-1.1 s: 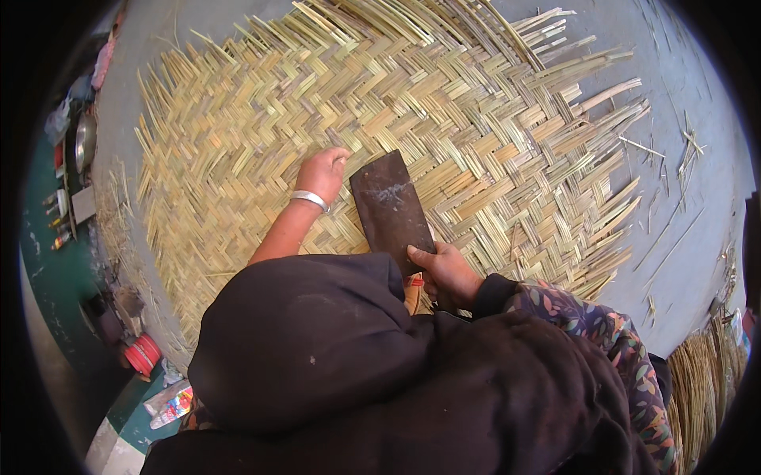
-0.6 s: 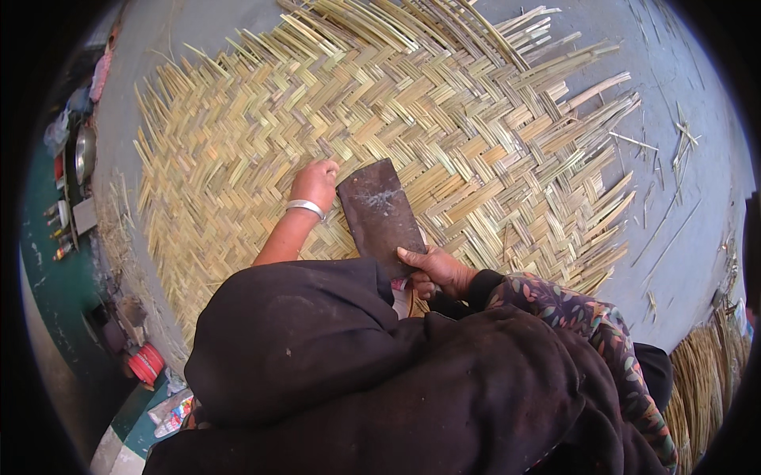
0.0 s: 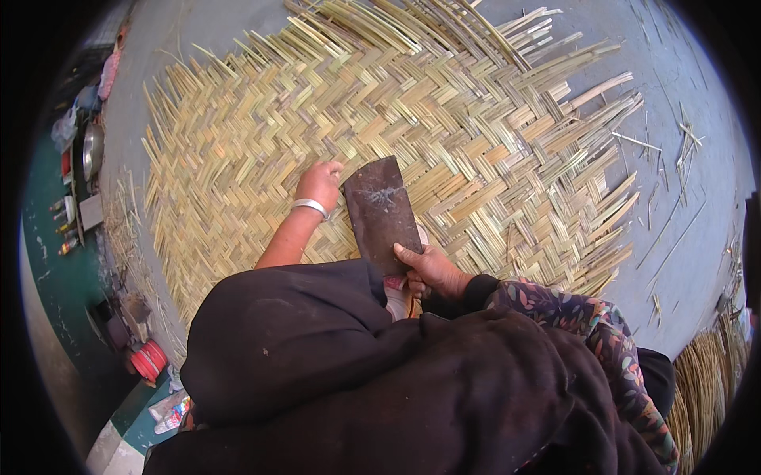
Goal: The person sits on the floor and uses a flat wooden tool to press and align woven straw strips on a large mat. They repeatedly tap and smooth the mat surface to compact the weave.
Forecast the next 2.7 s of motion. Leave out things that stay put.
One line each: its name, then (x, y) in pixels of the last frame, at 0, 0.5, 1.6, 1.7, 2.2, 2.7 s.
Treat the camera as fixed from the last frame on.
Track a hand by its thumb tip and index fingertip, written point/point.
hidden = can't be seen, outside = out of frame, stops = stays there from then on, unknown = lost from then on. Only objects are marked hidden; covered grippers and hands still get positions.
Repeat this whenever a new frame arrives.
right hand: (396, 244)/(401, 258) (400, 245)/(407, 258) (399, 245)/(408, 259) (400, 244)/(408, 259) (401, 245)/(407, 256) (405, 242)/(419, 261)

